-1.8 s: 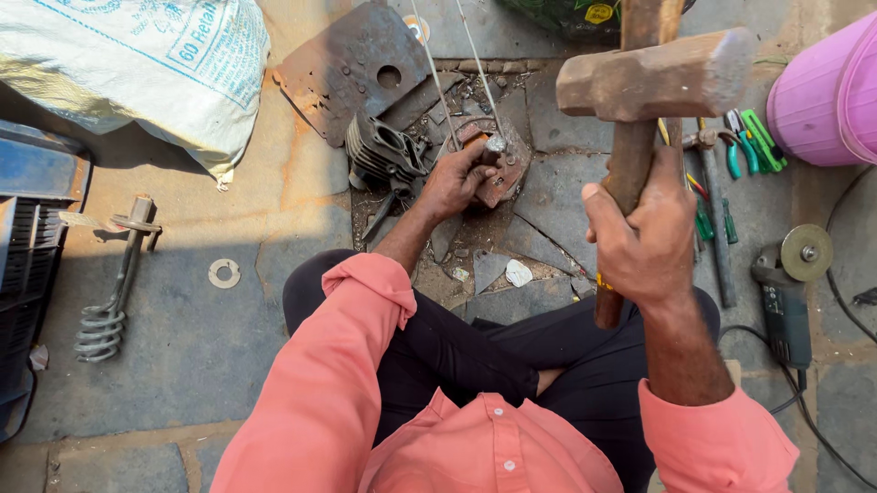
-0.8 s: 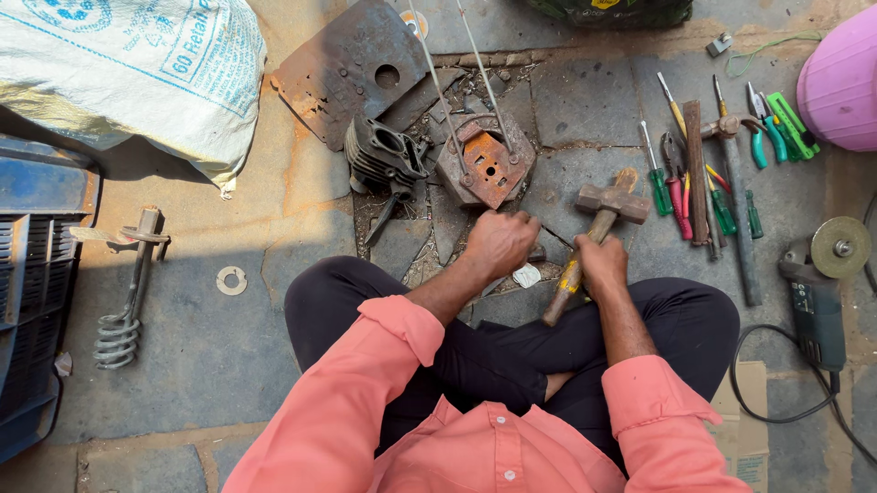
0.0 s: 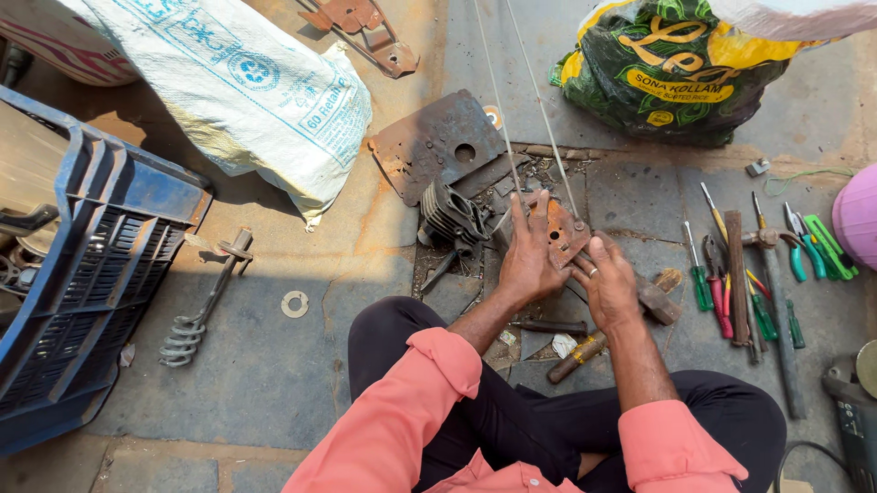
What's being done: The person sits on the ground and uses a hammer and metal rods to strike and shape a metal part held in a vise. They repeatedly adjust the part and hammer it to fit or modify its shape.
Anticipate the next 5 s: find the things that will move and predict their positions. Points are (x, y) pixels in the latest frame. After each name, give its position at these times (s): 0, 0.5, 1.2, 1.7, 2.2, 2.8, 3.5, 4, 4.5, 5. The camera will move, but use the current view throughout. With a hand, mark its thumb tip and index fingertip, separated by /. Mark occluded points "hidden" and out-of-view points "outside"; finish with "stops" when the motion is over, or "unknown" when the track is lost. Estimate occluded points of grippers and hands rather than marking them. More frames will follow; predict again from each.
rusty bracket plate with two long rods: (559, 230) (551, 218) (376, 61) stops
hexagonal cast iron weight: (528, 236) (528, 236) (528, 236) (528, 236) (549, 235) (530, 238) (545, 238) (545, 238) (534, 239) (532, 253)
left hand: (572, 262)/(538, 192) (536, 190)/(517, 189) (376, 135)/(387, 128) (418, 134)/(424, 134) (544, 234)/(538, 218) (575, 216)/(528, 235) (529, 206)/(509, 201) (468, 244)/(425, 195) (542, 270)/(527, 271) (481, 216)/(473, 230)
right hand: (599, 247)/(594, 237) (563, 229)/(572, 203) (563, 147)/(565, 134) (603, 255)/(603, 246) (620, 266)/(619, 257) (630, 278)/(632, 265) (652, 275)/(653, 263) (647, 275)/(649, 265) (550, 224)/(553, 197) (540, 231)/(532, 213)

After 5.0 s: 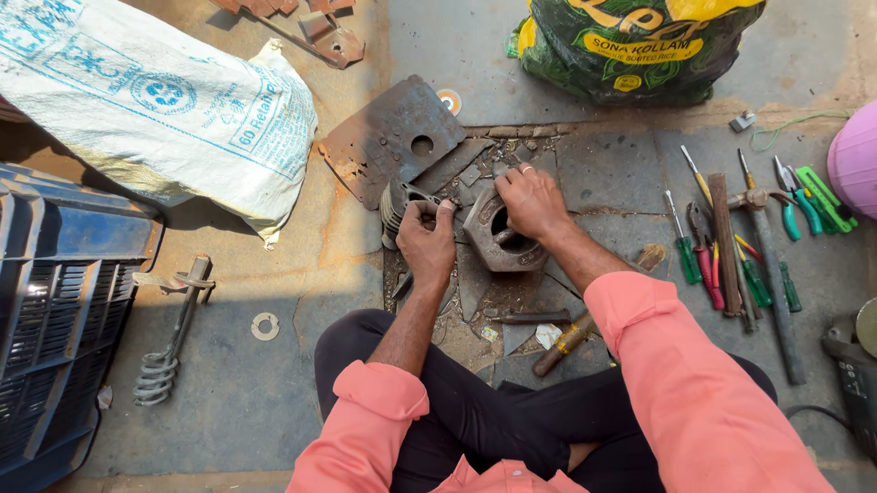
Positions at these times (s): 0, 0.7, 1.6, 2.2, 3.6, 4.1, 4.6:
hexagonal cast iron weight: (507, 229) (512, 286) (507, 289) (511, 291) hidden hidden hidden
handful of small metal rivets and washers: hidden (511, 215) (504, 211) (486, 159) hidden hidden hidden
left hand: (444, 198)/(438, 214) (499, 207)/(518, 193) (504, 222)/(512, 210) (485, 160)/(485, 150) unknown
right hand: (513, 205)/(502, 187) (517, 309)/(506, 292) (508, 317)/(497, 291) (520, 232)/(503, 209) unknown

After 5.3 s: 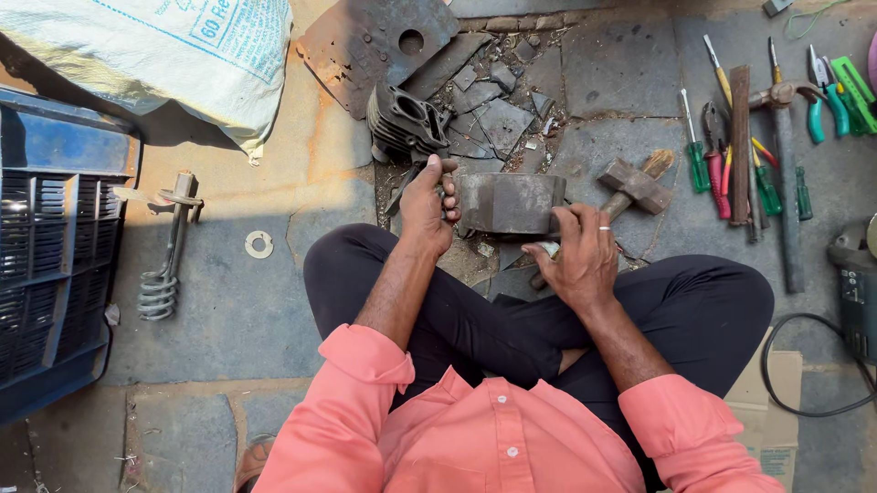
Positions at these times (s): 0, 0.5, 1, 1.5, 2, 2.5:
hexagonal cast iron weight: (510, 204) (490, 211) (497, 150) (506, 134) stops
handful of small metal rivets and washers: hidden hidden hidden (440, 189) (528, 208) (547, 254)
left hand: (432, 161)/(448, 168) (429, 188)/(435, 182) (426, 171)/(431, 168) (398, 161)/(447, 157) (471, 236)/(527, 173) (468, 275)/(541, 190)
right hand: (525, 249)/(554, 214) (511, 241)/(509, 217) (504, 124)/(511, 104) (512, 135)/(508, 115) (575, 190)/(539, 165) (610, 241)/(558, 199)

